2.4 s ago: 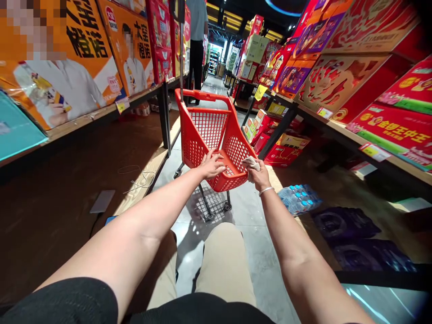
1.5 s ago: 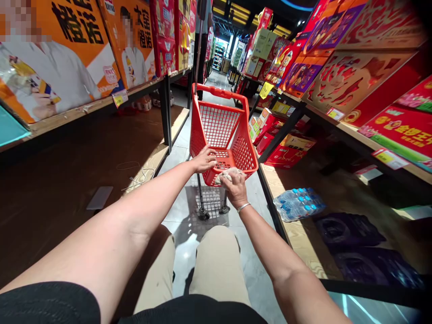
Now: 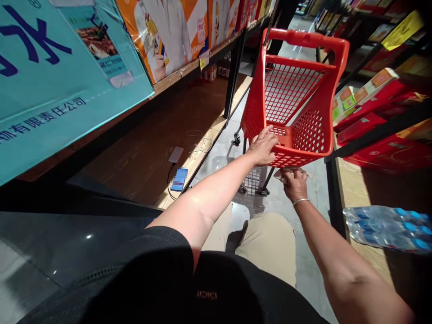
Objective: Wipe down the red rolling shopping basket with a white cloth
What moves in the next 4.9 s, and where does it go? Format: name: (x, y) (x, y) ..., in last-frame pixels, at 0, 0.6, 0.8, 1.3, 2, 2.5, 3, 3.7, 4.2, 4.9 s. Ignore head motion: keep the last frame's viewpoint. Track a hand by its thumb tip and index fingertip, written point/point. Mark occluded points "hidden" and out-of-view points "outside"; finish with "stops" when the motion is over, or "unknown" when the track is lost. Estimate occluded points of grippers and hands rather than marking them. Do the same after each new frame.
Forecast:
red rolling shopping basket: (292, 112) (286, 108) (286, 106) (286, 107) (283, 110) (283, 110) (287, 110) (279, 110) (274, 112) (275, 116)
white cloth: (286, 175) (287, 168) (285, 167) (307, 143) (293, 148) (274, 144) (274, 147) (287, 132) (294, 127) (308, 117)
left hand: (271, 154)/(279, 148) (268, 151)/(276, 145) (269, 150)/(276, 145) (277, 140)/(277, 144) (265, 136)/(260, 142) (250, 131)/(254, 126) (261, 145)/(268, 119) (266, 159)/(271, 145) (257, 159)/(260, 152) (250, 158)/(252, 152)
right hand: (286, 177)/(282, 172) (286, 172)/(285, 165) (280, 169)/(283, 164) (305, 150)/(304, 140) (291, 154)/(292, 142) (276, 151)/(278, 142) (278, 153)/(271, 143) (278, 144)/(274, 136) (284, 133)/(292, 125) (300, 122)/(304, 115)

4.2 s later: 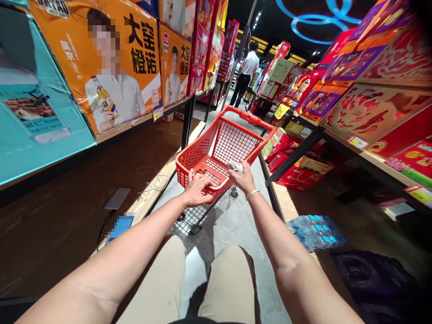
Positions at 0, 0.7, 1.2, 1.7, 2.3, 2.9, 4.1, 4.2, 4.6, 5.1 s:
white cloth: (236, 167) (243, 159) (217, 181) (221, 180) (226, 177) (244, 158) (243, 163) (245, 163) (224, 196) (231, 185)
left hand: (211, 196)/(213, 189) (205, 196)/(206, 190) (200, 189)/(203, 189) (203, 188)/(203, 188) (211, 194)/(205, 195) (210, 186)/(204, 193) (212, 188)/(215, 185) (212, 188)/(214, 185) (212, 190)/(212, 187) (211, 187)/(211, 185)
right hand: (230, 171)/(234, 165) (239, 163)/(241, 158) (217, 191)/(214, 186) unknown

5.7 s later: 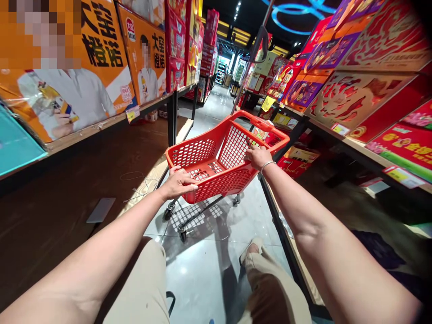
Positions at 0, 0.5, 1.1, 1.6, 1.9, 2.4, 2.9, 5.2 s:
red rolling shopping basket: (223, 162) (231, 164) (233, 164) (233, 166) (232, 164) (233, 165) (230, 165) (230, 171)
white cloth: (250, 154) (214, 167) (226, 177) (250, 166) (233, 192) (246, 185) (262, 154) (293, 180)
left hand: (197, 187)/(198, 186) (199, 186)/(204, 168) (194, 182)/(205, 169) (195, 180)/(204, 169) (195, 179)/(204, 168) (196, 178)/(203, 168) (195, 177)/(201, 167) (227, 175)/(225, 167)
right hand: (247, 158)/(246, 159) (216, 169)/(213, 166) (224, 187)/(217, 182) (246, 172)/(242, 170) (232, 196)/(226, 194) (245, 186)/(242, 185) (258, 158)/(255, 154) (293, 186)/(290, 175)

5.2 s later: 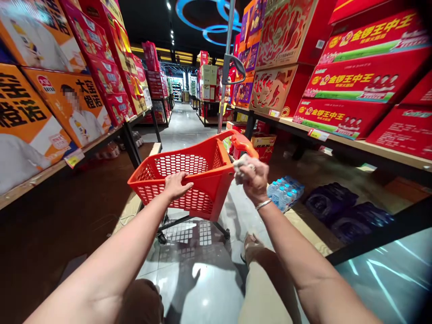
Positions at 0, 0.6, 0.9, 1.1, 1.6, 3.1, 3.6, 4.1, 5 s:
red rolling shopping basket: (194, 178) (195, 180) (194, 183) (194, 183) (193, 181) (183, 188) (183, 191) (193, 194) (196, 192)
white cloth: (242, 167) (256, 153) (253, 154) (258, 165) (218, 196) hidden (207, 169) (224, 179) (204, 203)
left hand: (192, 183)/(189, 177) (206, 179)/(208, 172) (208, 180)/(209, 172) (205, 175)/(208, 172) (204, 174)/(207, 176) (202, 185)/(208, 187) (201, 184)/(207, 188) (201, 183)/(208, 177) unknown
right hand: (243, 171)/(238, 163) (249, 162)/(245, 157) (246, 157)/(245, 157) (228, 163)/(225, 162) (220, 208)/(213, 207) unknown

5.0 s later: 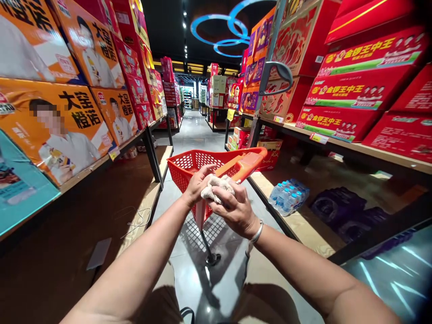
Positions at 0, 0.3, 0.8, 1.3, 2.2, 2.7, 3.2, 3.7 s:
red rolling shopping basket: (209, 180) (211, 178) (212, 177) (212, 182) (203, 178) (197, 180) (189, 182) (187, 181)
white cloth: (216, 187) (260, 167) (242, 164) (222, 162) (237, 174) (247, 164) (236, 167) (241, 7)
right hand: (218, 206)/(207, 206) (260, 177)/(254, 170) unknown

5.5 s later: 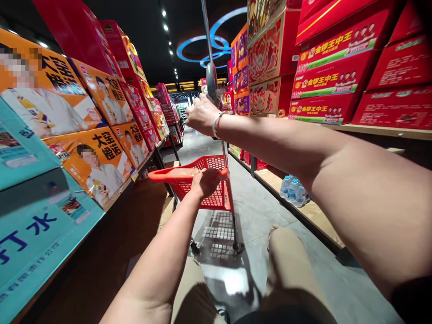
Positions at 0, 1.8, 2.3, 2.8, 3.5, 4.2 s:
red rolling shopping basket: (203, 184) (205, 187) (212, 186) (209, 189) (219, 200) (227, 223)
white cloth: (192, 109) (217, 171) (203, 175) (190, 180) (196, 179) (198, 177)
left hand: (220, 177)/(219, 174) (203, 190)/(193, 190) (182, 185)/(185, 180) (177, 179)/(175, 184) (169, 183)/(170, 182) (186, 176)/(180, 166)
right hand: (184, 110)/(199, 121) (213, 174)/(211, 169) unknown

